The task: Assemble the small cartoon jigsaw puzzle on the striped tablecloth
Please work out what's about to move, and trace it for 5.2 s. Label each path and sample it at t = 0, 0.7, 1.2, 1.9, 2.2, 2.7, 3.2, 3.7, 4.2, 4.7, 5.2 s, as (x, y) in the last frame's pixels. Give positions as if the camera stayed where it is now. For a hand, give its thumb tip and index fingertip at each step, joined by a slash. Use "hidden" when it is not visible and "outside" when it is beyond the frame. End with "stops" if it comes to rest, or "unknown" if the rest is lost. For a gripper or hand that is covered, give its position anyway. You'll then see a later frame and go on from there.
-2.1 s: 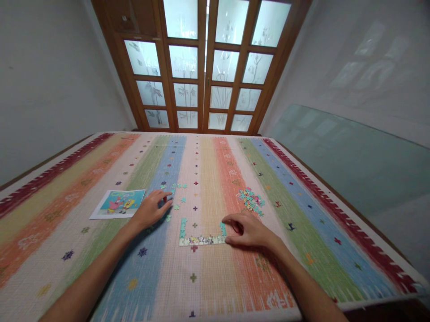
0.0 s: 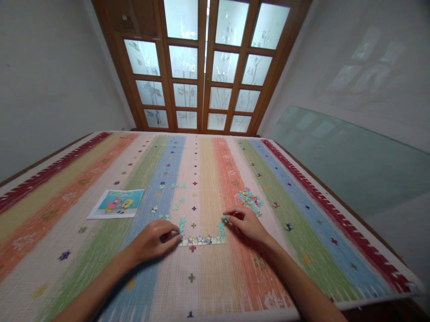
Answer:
left hand: (179, 236)/(178, 238) (180, 240)/(182, 231) (179, 240)/(182, 231) (179, 240)/(181, 230) (180, 239)/(181, 229) (179, 238)/(179, 232) (178, 232)/(181, 222) (179, 233)/(182, 228) (179, 233)/(182, 231) (153, 214)/(158, 210) (158, 220)/(160, 217)
right hand: (226, 218)/(223, 218) (223, 219)/(221, 220) (223, 220)/(221, 221) (224, 217)/(222, 219) (224, 227)/(221, 219) (223, 238)/(221, 220) (223, 242)/(220, 220) (224, 241)/(222, 225) (225, 238)/(223, 229) (223, 227)/(223, 225) (226, 218)/(226, 221)

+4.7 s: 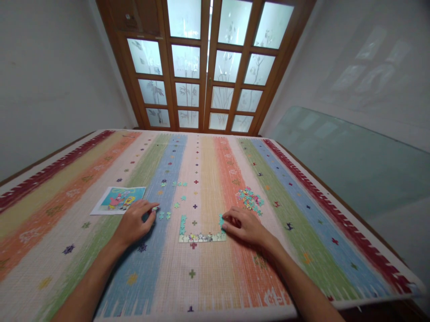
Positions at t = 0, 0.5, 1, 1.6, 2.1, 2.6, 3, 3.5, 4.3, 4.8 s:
turquoise puzzle piece: (183, 199) (183, 199) (183, 199) (183, 199) (183, 196) (211, 206) (221, 210) stops
left hand: (154, 211)/(159, 207) (159, 217)/(161, 214) (161, 215)/(163, 211) (171, 204)/(174, 201) (183, 198)/(182, 198) (208, 206)/(211, 205) (219, 210)/(222, 213) (217, 211)/(221, 213) (170, 187)/(170, 188) (157, 188)/(158, 189)
right hand: (224, 225)/(224, 223) (227, 217)/(226, 219) (228, 215)/(227, 217) (230, 214)/(227, 215) (231, 214)/(227, 217) (229, 216)/(226, 218) (225, 220)/(226, 221) (223, 222)/(222, 218) (224, 222)/(219, 216) (224, 222)/(218, 217)

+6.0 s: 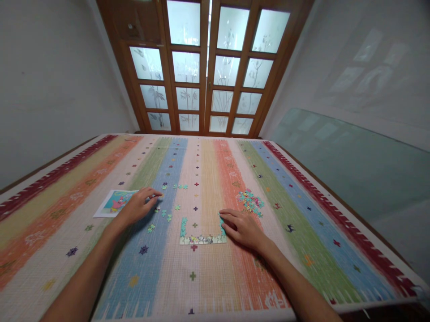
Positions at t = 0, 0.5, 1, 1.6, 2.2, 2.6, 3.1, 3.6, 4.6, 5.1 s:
turquoise puzzle piece: (175, 187) (175, 187) (175, 187) (175, 187) (176, 187) (174, 189) (181, 197) (185, 214) stops
left hand: (159, 198)/(162, 198) (150, 227)/(156, 220) (153, 227)/(155, 224) (175, 189)/(175, 185) (174, 190)/(176, 188) (173, 191)/(173, 190) (179, 199)/(182, 199) (185, 214)/(186, 218) stops

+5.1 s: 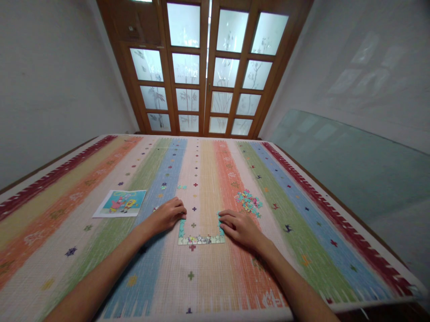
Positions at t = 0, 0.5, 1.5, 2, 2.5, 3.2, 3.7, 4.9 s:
left hand: (185, 214)/(185, 219) (180, 220)/(183, 214) (181, 239)/(184, 211) (180, 242)/(184, 210) (180, 242)/(184, 210) (180, 239)/(183, 209) (180, 233)/(183, 210) (153, 212)/(157, 208)
right hand: (222, 225)/(219, 225) (222, 225)/(218, 225) (221, 246)/(217, 220) (222, 245)/(216, 216) (222, 245)/(216, 215) (222, 243)/(217, 210) (222, 240)/(217, 210) (220, 230)/(216, 214)

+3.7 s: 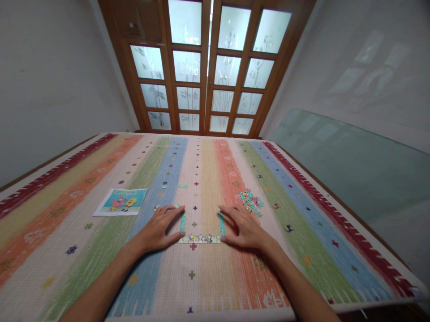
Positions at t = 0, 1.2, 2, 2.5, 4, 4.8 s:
turquoise puzzle piece: hidden (177, 206) (177, 206) (177, 206) (183, 207) (188, 214)
left hand: (181, 232)/(184, 209) (154, 211)/(158, 207) (168, 203)/(169, 202) (177, 208)/(175, 208) (180, 207)/(180, 208) (183, 213)/(184, 214)
right hand: (223, 240)/(218, 209) (221, 230)/(217, 213) stops

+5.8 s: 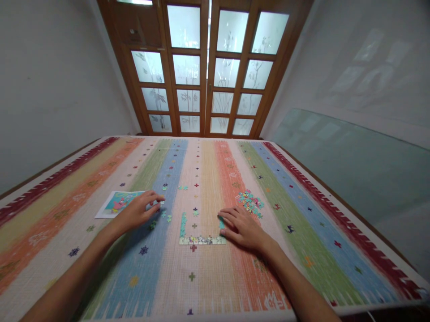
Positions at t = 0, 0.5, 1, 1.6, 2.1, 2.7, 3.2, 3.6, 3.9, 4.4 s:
turquoise puzzle piece: (165, 188) (165, 188) (165, 188) (165, 188) (165, 187) (180, 201) (189, 214) stops
left hand: (160, 204)/(165, 203) (154, 226)/(157, 222) (157, 217)/(156, 217) (164, 200)/(163, 200) (168, 189)/(165, 190) (181, 205)/(180, 199) (188, 214)/(190, 217) (183, 213)/(186, 215) (182, 222)/(188, 218) (182, 224)/(187, 220)

